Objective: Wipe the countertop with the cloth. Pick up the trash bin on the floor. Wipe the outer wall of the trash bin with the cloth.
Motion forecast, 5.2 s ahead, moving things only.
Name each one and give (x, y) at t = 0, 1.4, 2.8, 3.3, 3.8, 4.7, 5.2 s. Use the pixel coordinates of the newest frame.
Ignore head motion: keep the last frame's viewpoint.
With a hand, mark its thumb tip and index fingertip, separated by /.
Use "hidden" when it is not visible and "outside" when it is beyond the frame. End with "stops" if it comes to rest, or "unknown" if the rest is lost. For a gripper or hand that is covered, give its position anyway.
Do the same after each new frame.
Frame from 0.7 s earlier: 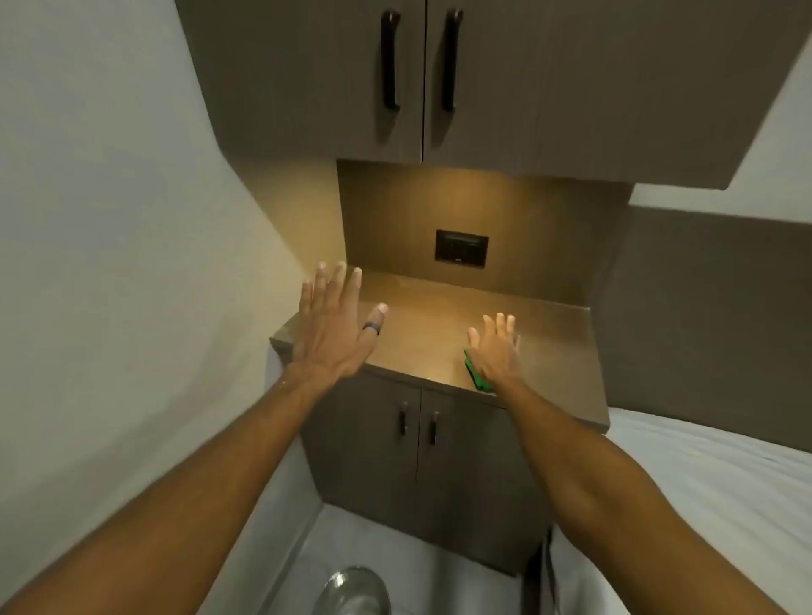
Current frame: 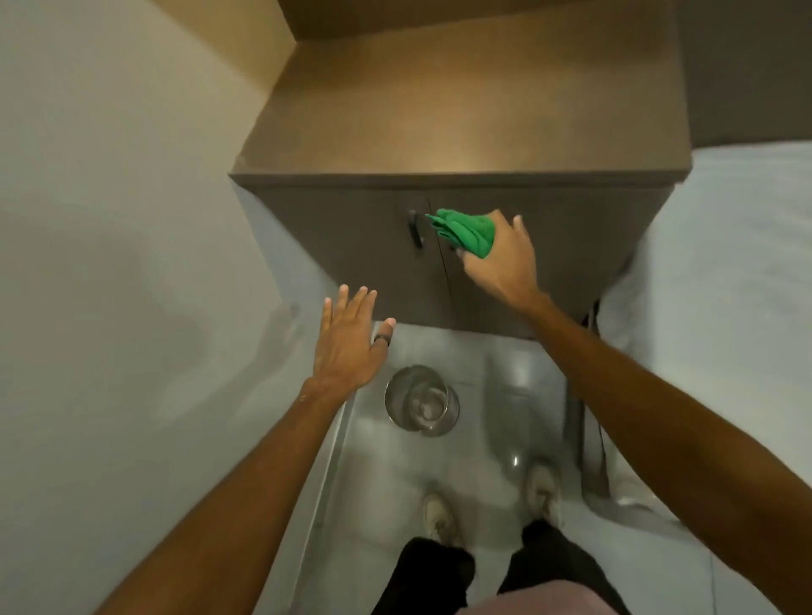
green cloth: (464, 232) (409, 385) (402, 380) (425, 387) (433, 401) (473, 412) (470, 409)
perforated steel trash bin: (421, 401) (435, 396) (428, 392) (410, 403) (417, 417) (432, 419) (435, 423)
left hand: (391, 316)/(372, 289) (425, 408)/(421, 398) (410, 412)/(406, 403) (408, 415)/(408, 400) (417, 450)/(422, 435) (419, 446)/(420, 427) (423, 445)/(422, 430)
right hand: (461, 256)/(476, 232) (403, 390)/(407, 382) (395, 382)/(399, 375) (417, 381)/(416, 379) (423, 393)/(421, 389) (471, 402)/(478, 399) (468, 397)/(471, 397)

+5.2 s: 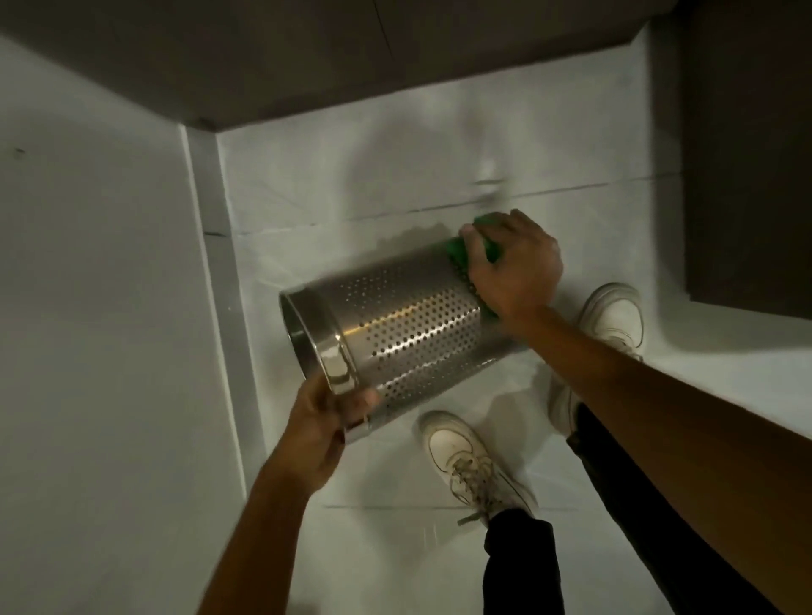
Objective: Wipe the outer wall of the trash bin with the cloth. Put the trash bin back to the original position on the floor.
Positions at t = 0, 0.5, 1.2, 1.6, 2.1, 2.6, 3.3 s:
green cloth: (478, 254) (493, 255) (415, 310) (325, 336) (344, 348) (514, 323) hidden
perforated steel trash bin: (403, 327) (417, 318) (410, 302) (407, 297) (415, 340) (372, 310) hidden
left hand: (387, 395)/(374, 355) (383, 372)/(384, 341) (400, 392)/(388, 361) (387, 381)/(376, 347) (384, 389)/(380, 366) (428, 332)/(412, 288) unknown
right hand: (469, 225)/(473, 223) (483, 245)/(493, 232) (390, 319)/(386, 296) (307, 362)/(295, 333) (325, 373)/(316, 345) (509, 298)/(504, 288) unknown

